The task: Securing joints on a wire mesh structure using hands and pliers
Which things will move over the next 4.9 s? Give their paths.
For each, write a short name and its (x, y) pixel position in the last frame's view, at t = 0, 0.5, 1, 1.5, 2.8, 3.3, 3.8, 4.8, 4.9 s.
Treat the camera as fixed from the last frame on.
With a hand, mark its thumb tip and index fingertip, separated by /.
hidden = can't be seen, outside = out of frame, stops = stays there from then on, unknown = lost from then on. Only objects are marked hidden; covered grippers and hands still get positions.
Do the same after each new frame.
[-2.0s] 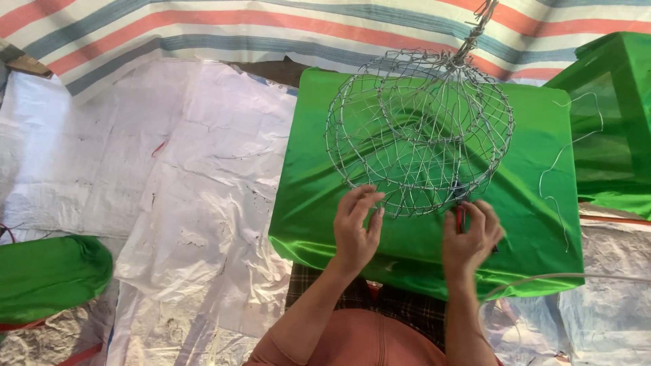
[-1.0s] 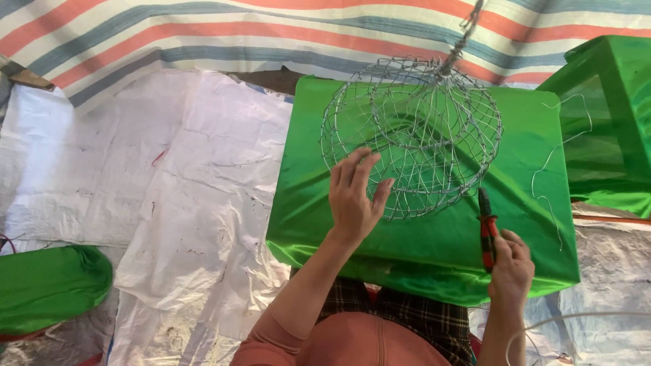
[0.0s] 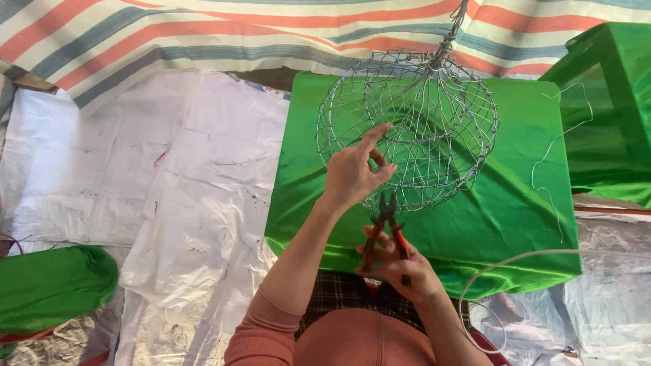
red and black pliers: (386, 229) (380, 222) (382, 220) (384, 219) (391, 227) (398, 223) (394, 230) (399, 225) (401, 225)
right hand: (393, 269)/(375, 226) (386, 264)/(387, 247) (385, 260)/(390, 247) (376, 255)/(378, 243) (389, 278)/(384, 236) (405, 272)/(398, 228) (396, 280)/(389, 235) (407, 281)/(394, 234) (413, 278)/(399, 233)

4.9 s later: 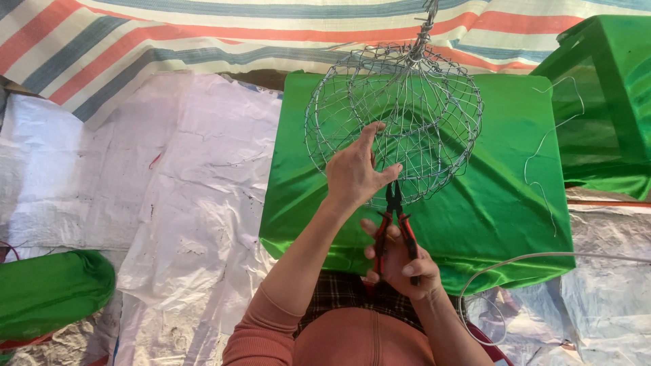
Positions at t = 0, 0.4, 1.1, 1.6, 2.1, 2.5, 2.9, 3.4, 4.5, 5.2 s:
red and black pliers: (395, 221) (396, 219) (399, 229) (399, 221) (407, 219) (406, 218) (407, 236) (470, 218) (472, 204) (470, 204)
left hand: (396, 167)/(380, 125) (392, 169)/(380, 127) (394, 167)/(379, 127) (394, 167)/(379, 126) (393, 168)/(379, 126) (395, 168)/(380, 125) (359, 155)/(360, 128) (373, 141)/(358, 108) (383, 114)/(367, 86) (435, 73)/(436, 65)
right hand: (408, 273)/(392, 229) (400, 265)/(402, 247) (399, 281)/(398, 256) (402, 273)/(402, 246) (422, 269)/(418, 244) (411, 262)/(409, 246) (419, 289)/(408, 259) (442, 243)/(445, 230) (455, 224)/(473, 220) (454, 225)/(471, 213)

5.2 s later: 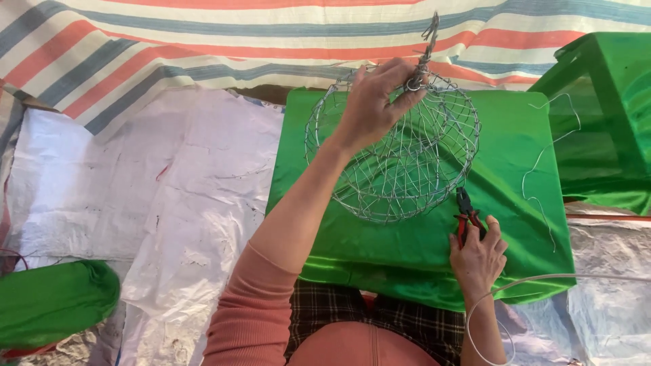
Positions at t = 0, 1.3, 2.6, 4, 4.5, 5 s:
wire mesh basket with hook: (393, 141) (375, 152) stops
left hand: (423, 92)/(425, 84) (415, 153)/(381, 84) (384, 178)/(372, 159) (398, 183)/(378, 145) (344, 245)/(344, 233) (359, 247)/(352, 225)
right hand: (452, 238)/(469, 226) (420, 227)/(437, 218) (389, 179)/(402, 173) (384, 222)/(395, 209) (398, 238)/(401, 232) (382, 242)/(385, 230)

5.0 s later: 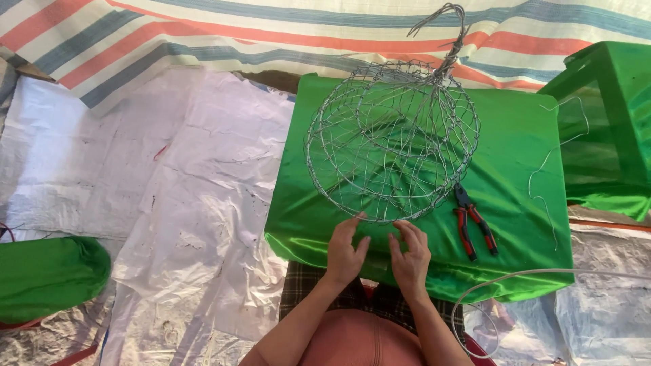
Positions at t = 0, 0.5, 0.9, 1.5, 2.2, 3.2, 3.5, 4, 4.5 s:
wire mesh basket with hook: (393, 141) (391, 131) (393, 130) (394, 135) (400, 135) (399, 124) stops
red and black pliers: (470, 218) (470, 218) (470, 218) (470, 218) (470, 218) (468, 218) (482, 229) (396, 251) (397, 233)
left hand: (369, 238)/(364, 215) (369, 223)/(348, 184) (372, 227)/(359, 190) (379, 239)/(374, 207) (382, 232)/(381, 206) (386, 219)/(385, 176) (388, 215)/(386, 170) (391, 211)/(386, 171) (394, 201)/(386, 170)
right hand: (391, 234)/(395, 222) (406, 225)/(405, 220) (399, 217)/(397, 213) (400, 215)/(397, 222) (409, 218)/(404, 220) (462, 224)/(471, 227) (493, 237)/(479, 237) (397, 288)/(388, 256) (382, 261)/(386, 241)

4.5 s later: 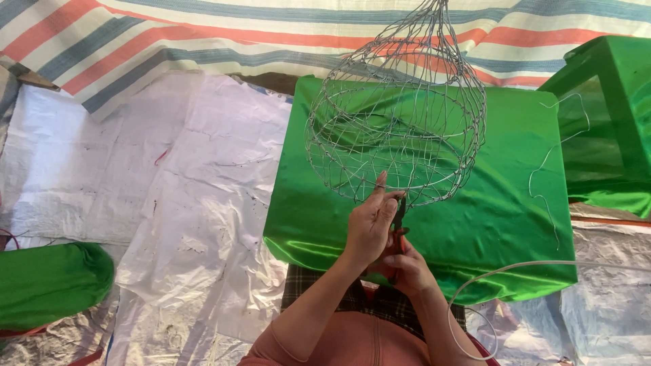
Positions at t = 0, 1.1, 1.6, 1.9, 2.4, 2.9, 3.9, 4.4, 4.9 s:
red and black pliers: (397, 234) (397, 233) (398, 233) (398, 239) (397, 234) (399, 235) (391, 246) (408, 228) (409, 246)
left hand: (393, 202)/(384, 170) (393, 201)/(386, 173) (393, 198)/(398, 183) (392, 197)/(402, 188) (396, 200)/(394, 178) (395, 199)/(399, 191) (387, 197)/(372, 169) (386, 199)/(375, 171) (390, 197)/(380, 168)
right hand: (383, 262)/(387, 242) (381, 259)/(390, 245) (382, 264)/(388, 247) (376, 272)/(383, 249) (380, 266)/(386, 256) (391, 272)/(371, 238) (389, 270)/(379, 243) (393, 243)/(399, 230) (409, 279)/(404, 253)

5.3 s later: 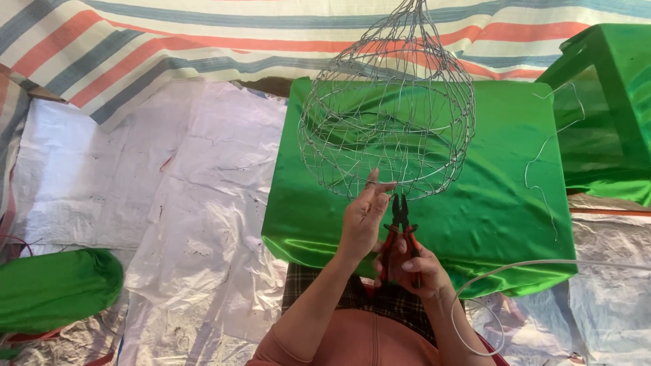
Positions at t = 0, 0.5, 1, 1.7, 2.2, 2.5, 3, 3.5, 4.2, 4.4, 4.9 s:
red and black pliers: (401, 234) (395, 230) (397, 226) (399, 230) (384, 237) (384, 228) (383, 225) (383, 223) (388, 229) (385, 226) (382, 226)
left hand: (385, 197)/(376, 170) (384, 198)/(377, 169) (387, 199)/(378, 173) (393, 206)/(393, 184) (386, 173)/(384, 180) (391, 169)/(391, 165) (398, 165)/(395, 164) stops
right hand: (409, 270)/(405, 251) (394, 269)/(399, 245) (388, 258)/(395, 246) (381, 253)/(382, 249) (383, 271)/(379, 252) (379, 265)/(385, 249) (375, 258)/(381, 245) (372, 252)/(378, 248) (372, 268)/(378, 252) stops

